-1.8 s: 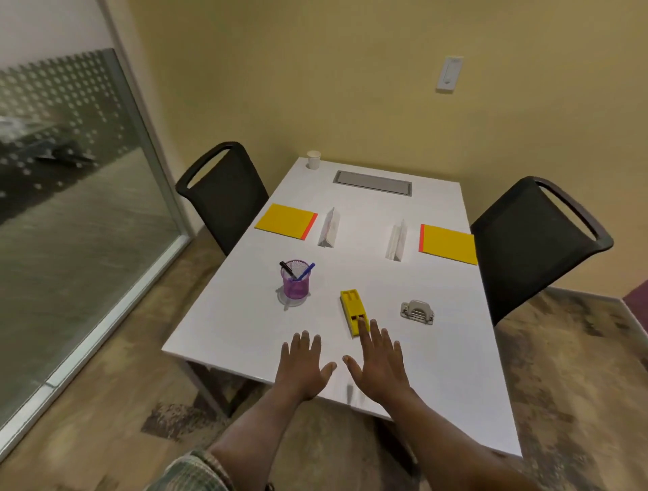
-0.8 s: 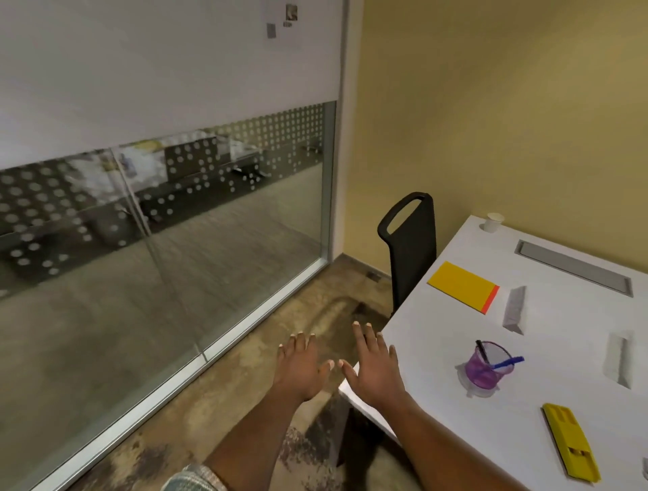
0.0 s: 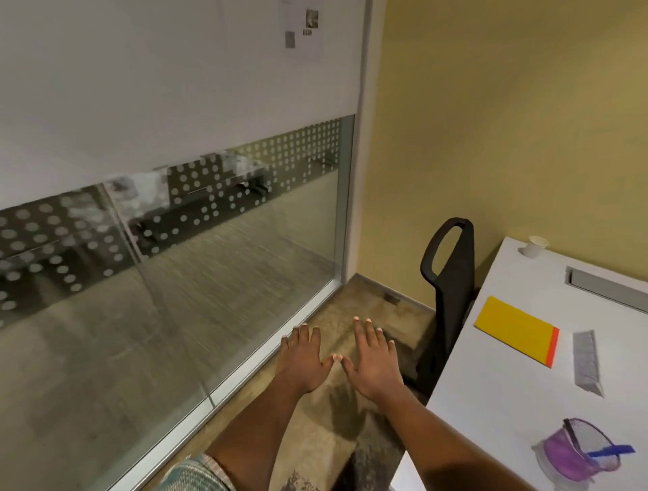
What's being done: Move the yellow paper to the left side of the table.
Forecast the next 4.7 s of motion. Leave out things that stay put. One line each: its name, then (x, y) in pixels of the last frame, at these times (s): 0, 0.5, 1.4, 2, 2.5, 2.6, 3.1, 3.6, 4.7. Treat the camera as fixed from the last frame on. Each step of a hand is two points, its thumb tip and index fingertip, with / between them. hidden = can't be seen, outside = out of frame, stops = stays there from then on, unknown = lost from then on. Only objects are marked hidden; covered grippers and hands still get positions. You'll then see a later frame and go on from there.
left hand: (335, 349)/(314, 324) (344, 282)/(332, 264) (369, 224)/(369, 213) (422, 208)/(424, 198) (480, 223)/(488, 214) (491, 229)/(499, 222) (534, 263)/(553, 263) (513, 288)/(531, 293) (513, 301)/(510, 301)
right hand: (338, 349)/(359, 315) (348, 278)/(366, 255) (367, 218)/(388, 205) (421, 200)/(444, 189) (481, 215)/(508, 209) (491, 222)/(519, 219) (533, 255)/(565, 263) (520, 284)/(545, 303) (508, 315)/(505, 338)

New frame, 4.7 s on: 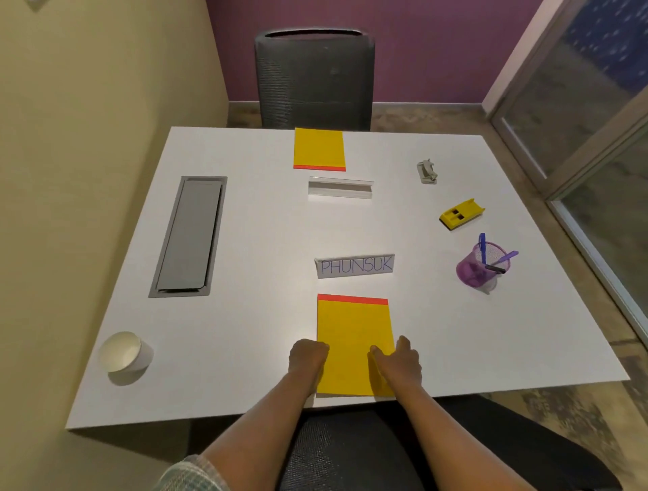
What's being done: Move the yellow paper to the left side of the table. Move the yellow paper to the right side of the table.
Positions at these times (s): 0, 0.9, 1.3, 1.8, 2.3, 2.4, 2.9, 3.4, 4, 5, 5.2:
yellow notepad with red strip: (354, 344) (202, 279) (180, 286) (179, 288) (165, 283) stops
left hand: (317, 350)/(319, 353) (150, 288)/(155, 274) (142, 290)/(131, 286) (149, 282)/(130, 283) (216, 271)/(200, 260) (242, 276)/(228, 264) (432, 347)/(415, 317) outside outside outside outside
right hand: (371, 346)/(399, 340) (231, 292)/(236, 280) (209, 298)/(213, 282) (207, 297)/(223, 286) (249, 294)/(269, 277) (274, 300)/(296, 282) (475, 387)/(505, 364) outside outside outside outside

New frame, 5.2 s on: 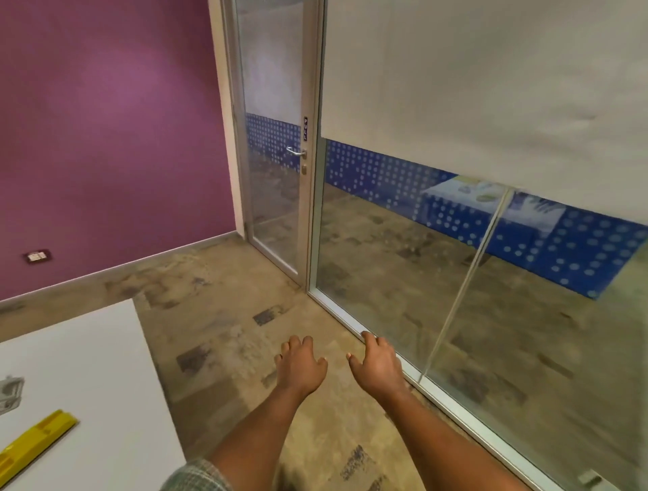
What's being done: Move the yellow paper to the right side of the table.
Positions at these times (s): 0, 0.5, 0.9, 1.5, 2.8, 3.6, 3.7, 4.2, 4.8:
left hand: (323, 357)/(309, 342) (286, 308)/(271, 300) (233, 265)/(220, 262) (167, 247)/(153, 249) (0, 226)/outside outside outside outside outside
right hand: (346, 353)/(362, 334) (305, 300)/(315, 285) (247, 255)/(254, 245) (173, 236)/(178, 228) outside outside outside outside outside

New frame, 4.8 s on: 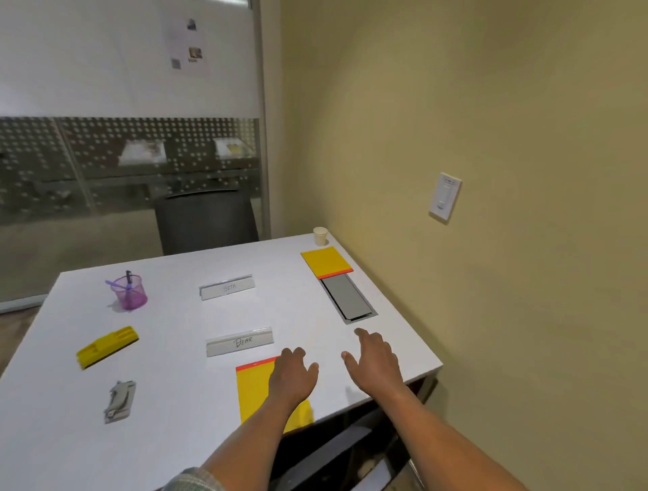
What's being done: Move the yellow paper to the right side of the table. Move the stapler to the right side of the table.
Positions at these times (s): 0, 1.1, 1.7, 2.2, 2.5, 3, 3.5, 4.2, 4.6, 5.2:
yellow notepad with red strip: (265, 395) (265, 395) (274, 393) (286, 397) (299, 392) (329, 360) (378, 333) stops
left hand: (314, 360)/(302, 352) (273, 395)/(254, 400) (261, 408)/(238, 416) (265, 408)/(252, 425) (275, 406)/(263, 422) (306, 376)/(308, 370) (360, 345)/(357, 337) (347, 354)/(339, 358) (293, 376)/(283, 377) (230, 407)/(216, 410)
right hand: (345, 349)/(357, 328) (303, 370)/(304, 353) (289, 391)/(291, 373) (304, 373)/(309, 366) (316, 369)/(320, 365) (349, 351)/(353, 349) (394, 325)/(400, 326) (380, 325)/(388, 316) (330, 345)/(335, 332) (269, 376)/(271, 358)

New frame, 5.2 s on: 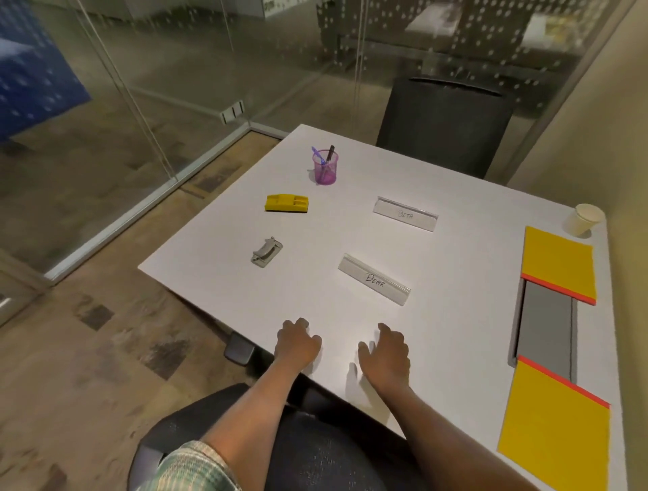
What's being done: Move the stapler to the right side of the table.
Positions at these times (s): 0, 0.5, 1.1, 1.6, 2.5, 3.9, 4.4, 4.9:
gray metal stapler (hole punch): (266, 251) (266, 251) (266, 251) (268, 260) (396, 316) (598, 346) (598, 351) (598, 356)
left hand: (313, 334)/(306, 324) (303, 340)/(288, 307) (318, 359)/(287, 302) (317, 359)/(289, 302) (343, 365)/(319, 307) (404, 394)/(421, 323) (405, 392)/(412, 329) (323, 354)/(318, 307)
right hand: (362, 342)/(380, 325) (310, 318)/(318, 308) (271, 264)/(269, 241) (272, 255)/(275, 250) (410, 308)/(394, 309) (580, 348)/(620, 350) (549, 333)/(587, 326) (418, 290)/(435, 271)

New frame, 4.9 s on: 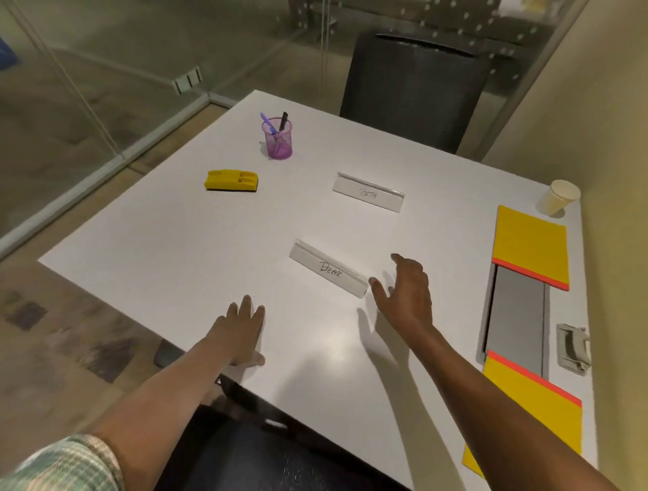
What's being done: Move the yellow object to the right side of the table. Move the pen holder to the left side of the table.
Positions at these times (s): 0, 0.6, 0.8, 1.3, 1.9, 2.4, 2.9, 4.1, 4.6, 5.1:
yellow whiteboard eraser: (232, 180) (232, 180) (232, 180) (225, 180) (236, 203) (355, 285) (488, 321) (555, 328) (552, 337) (552, 337)
left hand: (265, 359)/(261, 303) (234, 351)/(215, 277) (233, 350)/(217, 276) (235, 350)/(220, 277) (233, 349)/(217, 276) (258, 342)/(222, 276) (349, 397)/(308, 313) (376, 390)/(339, 329) (343, 375)/(309, 327) (113, 434)/(77, 358)
right hand: (374, 282)/(396, 258) (251, 230)/(262, 211) (239, 209)/(251, 188) (234, 195)/(243, 172) (237, 216)/(245, 232) (355, 305)/(362, 305) (487, 337)/(496, 345) (536, 335)/(568, 340) (404, 329)/(418, 308) (164, 381)/(212, 328)

